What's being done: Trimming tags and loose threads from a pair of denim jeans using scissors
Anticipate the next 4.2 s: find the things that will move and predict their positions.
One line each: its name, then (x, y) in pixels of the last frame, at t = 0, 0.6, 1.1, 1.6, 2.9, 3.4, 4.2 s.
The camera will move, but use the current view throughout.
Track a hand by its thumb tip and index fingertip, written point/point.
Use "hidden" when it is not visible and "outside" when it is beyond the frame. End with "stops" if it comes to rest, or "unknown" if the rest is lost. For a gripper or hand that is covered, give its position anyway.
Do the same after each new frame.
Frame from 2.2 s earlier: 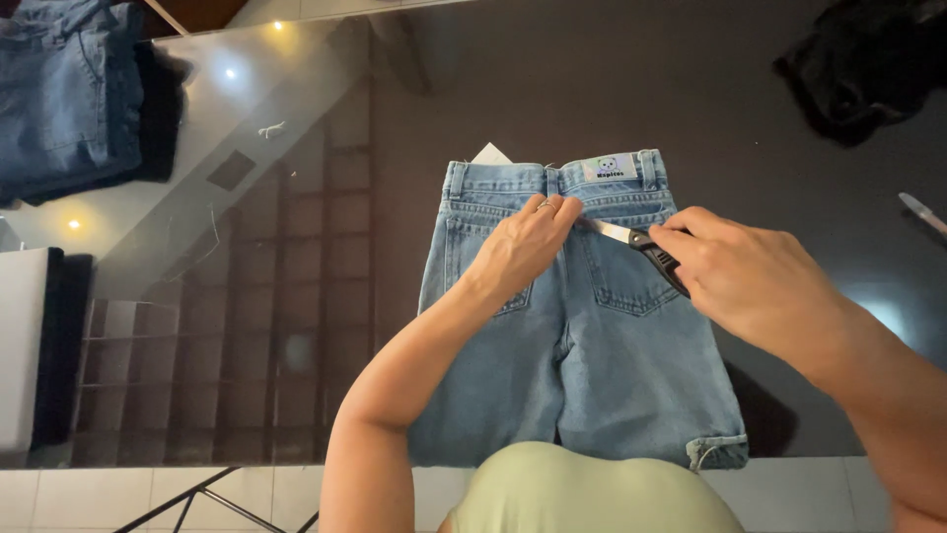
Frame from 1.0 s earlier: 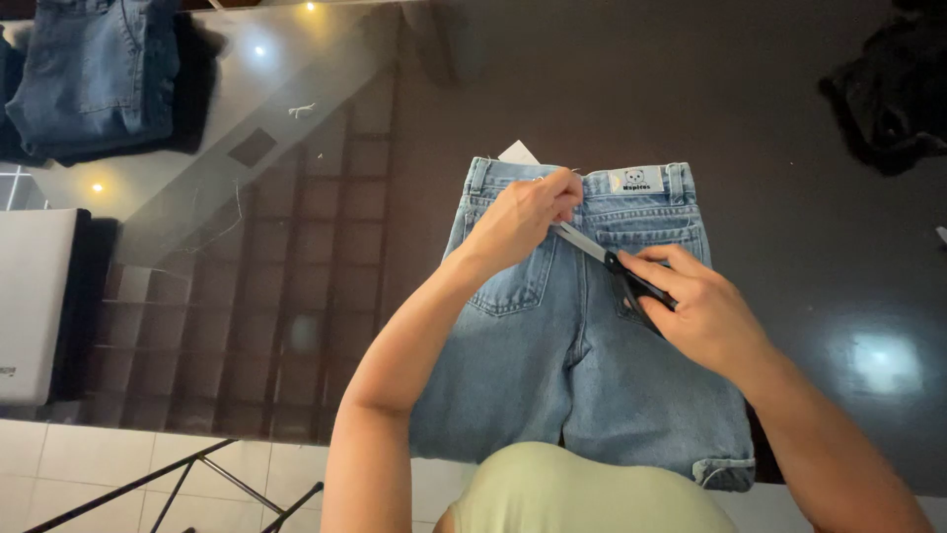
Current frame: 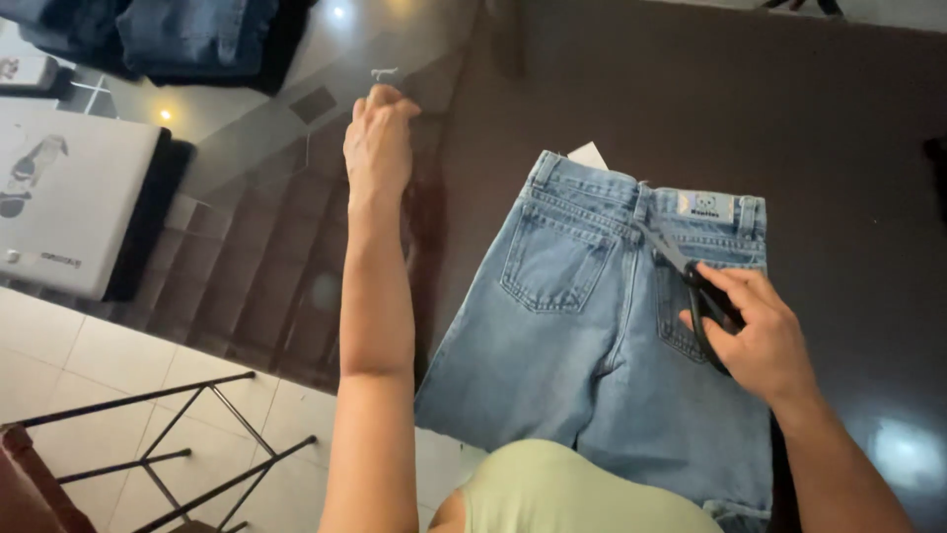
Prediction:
black-handled scissors: (691, 275) (688, 281) (689, 280) (643, 276) (593, 242) (581, 237) (583, 234)
white thread piece: (507, 156) (382, 130) stops
left hand: (386, 139)/(417, 120) (506, 176)/(511, 173) (527, 208)/(536, 215) (522, 199)/(530, 204) (547, 203)/(538, 202) (545, 201)/(539, 200) (397, 131)/(401, 117)
right hand: (688, 319)/(702, 266) (688, 325)/(699, 272) (688, 322)/(699, 272) (650, 319)/(650, 267) (603, 284)/(598, 238) (581, 280)/(581, 230) (586, 276)/(586, 229)

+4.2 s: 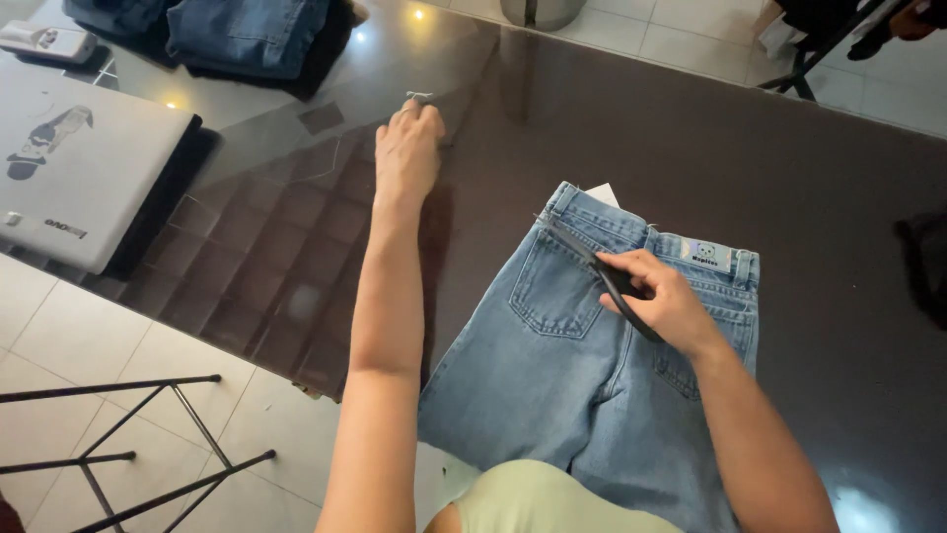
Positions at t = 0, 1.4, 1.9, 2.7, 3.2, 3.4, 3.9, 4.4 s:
black-handled scissors: (596, 262) (629, 276) (619, 277) (618, 278) (623, 287) (623, 288) (617, 276) (594, 275)
left hand: (429, 147)/(435, 134) (548, 228)/(542, 229) (430, 142)/(443, 123) (412, 151)/(431, 125) (547, 247)/(537, 223) (543, 228)/(542, 216) (550, 213)/(549, 206) (528, 214)/(540, 208)
right hand: (597, 302)/(600, 258) (639, 316)/(636, 275) (628, 318)/(628, 279) (626, 314)/(619, 273) (636, 322)/(624, 282) (639, 325)/(625, 284) (625, 317)/(623, 274) (608, 315)/(593, 269)

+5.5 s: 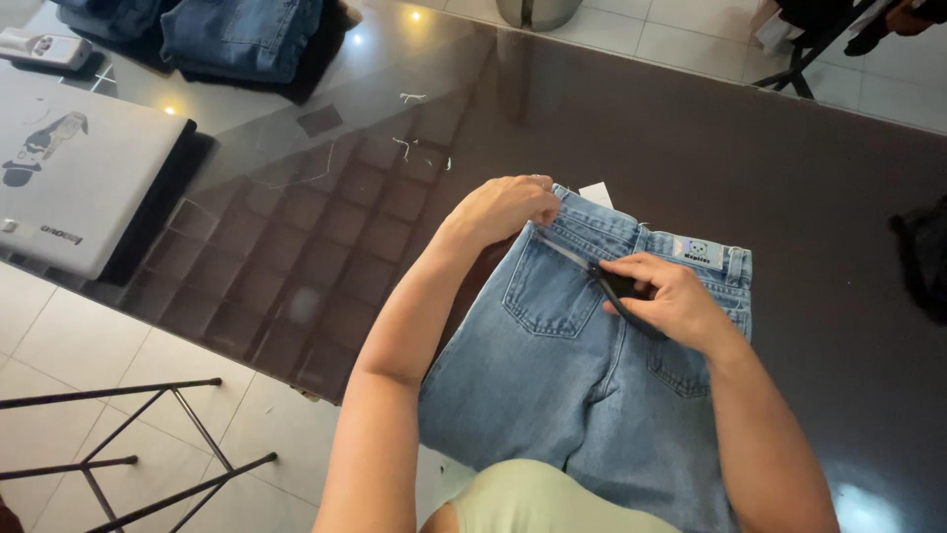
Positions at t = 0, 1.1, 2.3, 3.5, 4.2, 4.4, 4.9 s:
black-handled scissors: (595, 271) (573, 257) (609, 266) (572, 227) (575, 220) (598, 220) (601, 223)
left hand: (538, 216)/(537, 226) (547, 220)/(540, 222) (542, 208)/(542, 208) (539, 206)/(539, 206) (482, 159)/(482, 155) (399, 151)/(401, 118) (532, 217)/(528, 217)
right hand: (605, 312)/(598, 268) (571, 296)/(575, 250) (631, 304)/(611, 257) (598, 260)/(579, 222) (590, 258)/(576, 214) (591, 255)/(599, 210) (594, 262)/(605, 217)

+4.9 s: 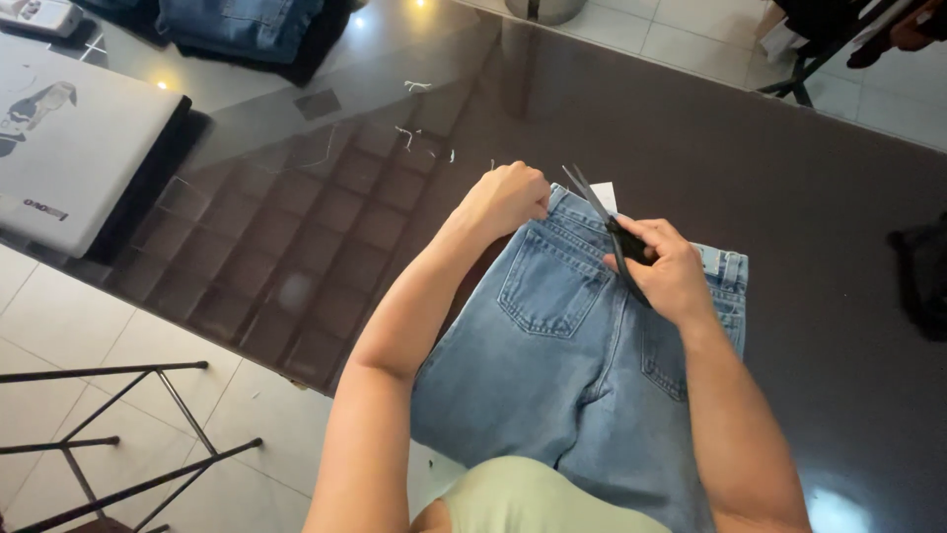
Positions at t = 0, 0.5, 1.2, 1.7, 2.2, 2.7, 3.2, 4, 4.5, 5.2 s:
black-handled scissors: (613, 225) (613, 231) (616, 228) (616, 230) (620, 228) (621, 230) (624, 235) (621, 241) (601, 246) (604, 248)
left hand: (541, 216)/(538, 215) (543, 212)/(545, 213) (530, 184)/(528, 186) (533, 193)/(534, 193) (551, 205)/(542, 200) (535, 206)/(531, 207) (538, 209)/(531, 213) (532, 198)/(532, 195) (527, 212)/(534, 210) (532, 215)/(538, 209)
right hand: (603, 264)/(616, 219) (602, 266)/(615, 225) (604, 268)/(618, 226) (606, 267)/(618, 226) (610, 264)/(623, 225) (613, 269)/(626, 226) (621, 276)/(630, 229) (639, 282)/(624, 236) (624, 284)/(608, 244) (625, 286)/(611, 245)

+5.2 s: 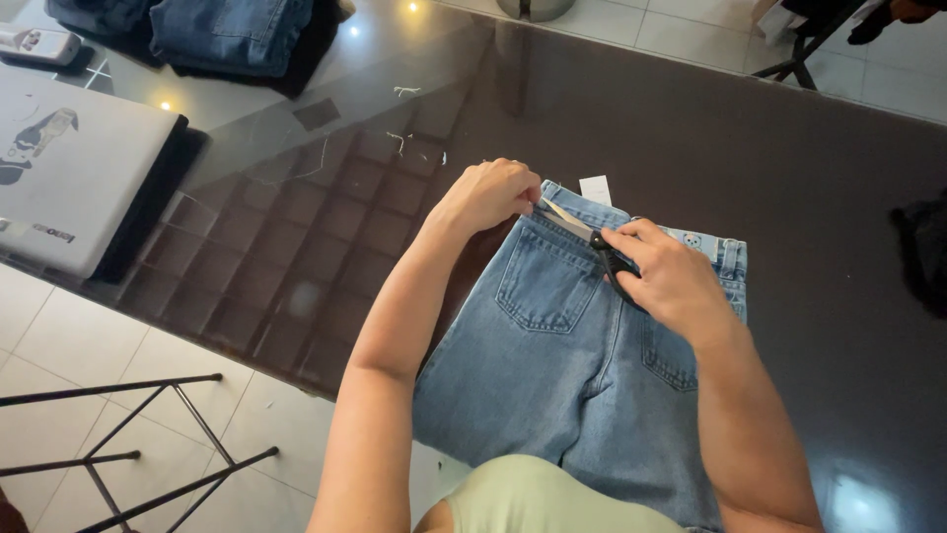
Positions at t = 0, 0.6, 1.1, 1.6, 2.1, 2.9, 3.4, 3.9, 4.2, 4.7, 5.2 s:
black-handled scissors: (598, 240) (601, 245) (602, 245) (600, 245) (595, 245) (588, 241) (584, 240) (581, 240) (582, 239) (571, 233) (565, 232)
left hand: (525, 210)/(530, 204) (526, 204)/(532, 197) (534, 207)/(534, 208) (538, 204)/(537, 206) (538, 202)/(533, 203) (534, 197)/(535, 201) (538, 197)/(538, 201) (533, 195)/(538, 204) (539, 196)/(539, 199) (536, 199)/(536, 199) (531, 196)/(536, 196)
right hand: (620, 277)/(605, 237) (628, 282)/(610, 247) (628, 280)/(609, 244) (624, 281)/(605, 245) (617, 279)/(600, 243) (612, 274)/(592, 234) (605, 273)/(587, 233) (602, 275)/(585, 234) (602, 275)/(586, 230) (587, 271)/(574, 224) (582, 269)/(569, 225)

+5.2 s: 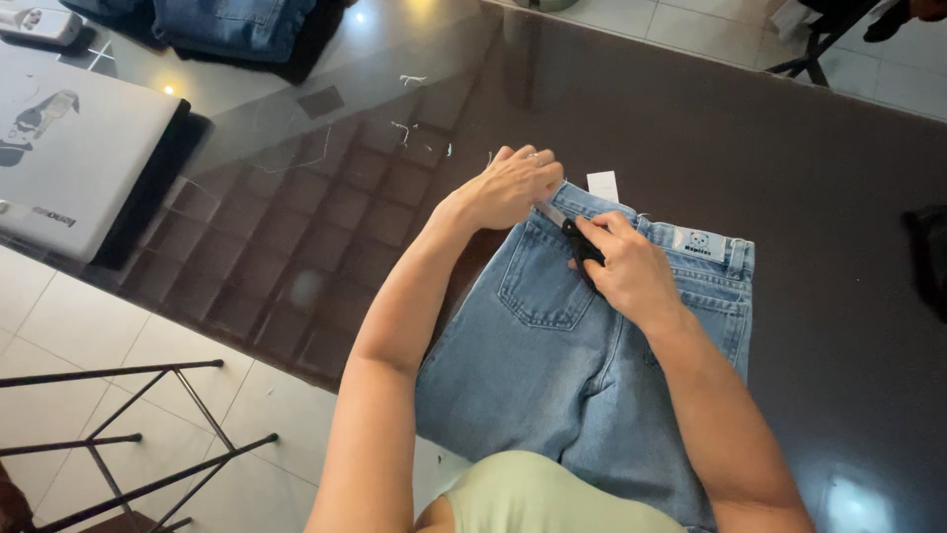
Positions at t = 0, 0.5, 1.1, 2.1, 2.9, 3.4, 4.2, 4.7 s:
black-handled scissors: (570, 228) (597, 218) (602, 219) (641, 223) (617, 226) (595, 214) (691, 186) (756, 176)
left hand: (537, 190)/(542, 191) (409, 151)/(438, 148) (403, 144)/(433, 137) (569, 179)/(560, 185) (573, 175)/(562, 177) (574, 178)/(563, 180) (418, 128)/(436, 89) (573, 182)/(589, 173)
right hand: (587, 265)/(575, 221) (594, 252)/(604, 208) (596, 253)/(609, 207) (637, 264)/(643, 217) (632, 264)/(617, 217) (605, 253)/(603, 207) (669, 222)/(696, 181) (723, 224)/(757, 171)

